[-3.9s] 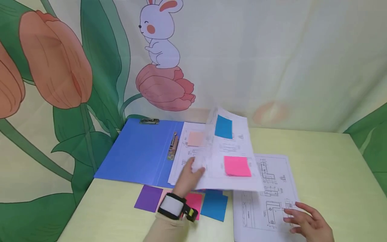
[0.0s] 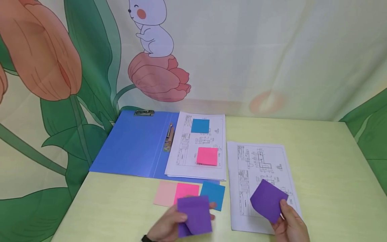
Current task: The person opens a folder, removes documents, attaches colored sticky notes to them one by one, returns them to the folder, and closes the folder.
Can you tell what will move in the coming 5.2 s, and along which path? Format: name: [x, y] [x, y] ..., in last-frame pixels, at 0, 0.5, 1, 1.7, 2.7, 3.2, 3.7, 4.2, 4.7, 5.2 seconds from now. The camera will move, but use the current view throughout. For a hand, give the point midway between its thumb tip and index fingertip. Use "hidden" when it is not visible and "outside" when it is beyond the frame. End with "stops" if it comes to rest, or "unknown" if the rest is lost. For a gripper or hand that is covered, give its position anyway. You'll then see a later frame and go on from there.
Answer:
purple sticky note pad: [195, 215] [147, 193] stops
purple sticky note: [268, 200] [283, 201] [239, 207] hidden [258, 160] stops
left hand: [189, 194] [141, 178] [224, 198] [234, 164] [237, 170] [237, 170] [236, 171] [235, 170] [236, 170] [227, 171]
right hand: [265, 192] [277, 192] [234, 208] unknown

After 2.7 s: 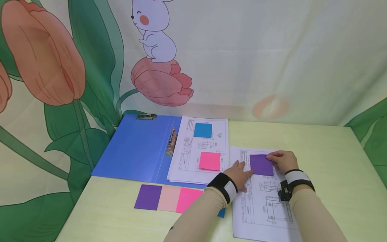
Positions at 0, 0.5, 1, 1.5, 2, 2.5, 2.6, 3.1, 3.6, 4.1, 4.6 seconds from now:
hot pink sticky note pad: [187, 198] [187, 198] [187, 198] [187, 198] [187, 198] [187, 198] [187, 198] [189, 206] [189, 213] [201, 223] [209, 217]
hot pink sticky note: hidden hidden hidden hidden hidden hidden hidden hidden hidden [205, 209] [212, 202]
left hand: [240, 175] [240, 175] [239, 176] [238, 175] [239, 175] [230, 176] [214, 180] [186, 194] [186, 198] [199, 199] [201, 192]
right hand: [255, 152] [255, 152] [255, 153] [251, 147] [262, 149] [256, 179] [258, 193] [253, 217] [215, 206] [202, 203] [211, 196]

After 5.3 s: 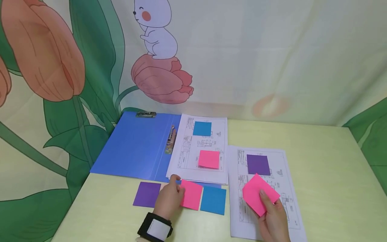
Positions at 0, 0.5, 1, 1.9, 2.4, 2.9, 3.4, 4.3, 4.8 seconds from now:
white technical drawing sheet: [266, 177] [266, 177] [266, 177] [266, 177] [266, 177] [266, 177] [266, 177] [266, 193] [267, 189]
hot pink sticky note: [260, 194] [240, 207] [283, 204] [278, 210] [278, 210] [278, 210] [278, 209] [278, 209] [271, 207]
left hand: [181, 178] [229, 194] [250, 198] [251, 207] [251, 205] [251, 205] [251, 205] [225, 198] [221, 188]
right hand: [250, 178] [231, 201] [275, 193] [271, 197] [271, 196] [271, 196] [272, 189] [278, 202] [281, 201]

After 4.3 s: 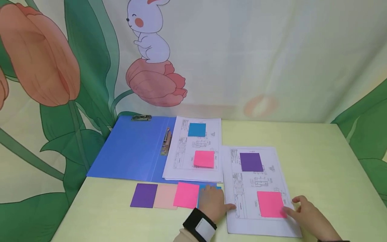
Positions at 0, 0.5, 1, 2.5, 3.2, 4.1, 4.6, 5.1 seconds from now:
white technical drawing sheet: [258, 187] [258, 185] [199, 147] [195, 147] stops
purple sticky note: [252, 162] [252, 160] [204, 127] [198, 128] stops
hot pink sticky note: [272, 204] [265, 202] [204, 163] [204, 158] stops
blue sticky note pad: [203, 192] [203, 192] [203, 192] [211, 200] [220, 210] [215, 195] [215, 199] [215, 199]
blue sticky note: hidden hidden hidden hidden [230, 204] [259, 193] [241, 193] [257, 161]
left hand: [221, 196] [216, 186] [169, 152] [203, 191] [212, 193] [202, 182] [228, 181] [233, 166]
right hand: [271, 198] [275, 197] [272, 197] [243, 189] [219, 196] [245, 187] [235, 178] [250, 150]

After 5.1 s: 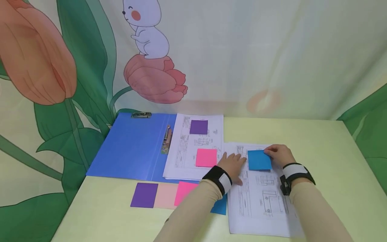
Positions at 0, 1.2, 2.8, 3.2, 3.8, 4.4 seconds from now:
pale peach sticky note pad: [166, 196] [166, 196] [166, 196] [166, 195] [167, 194] [208, 208]
right hand: [253, 148] [251, 148] [265, 168] [276, 200] [245, 205] [212, 205]

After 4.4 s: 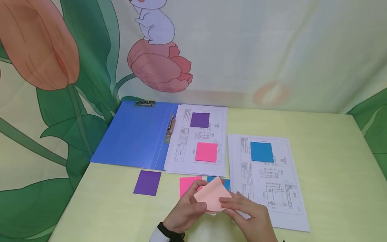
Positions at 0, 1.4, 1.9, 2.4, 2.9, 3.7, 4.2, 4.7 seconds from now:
pale peach sticky note pad: [211, 200] hidden [169, 185] stops
pale peach sticky note: [213, 194] [266, 189] [267, 200] [283, 202] [281, 193] stops
right hand: [215, 197] [260, 186] [258, 196] [275, 182] [273, 179] [274, 181] stops

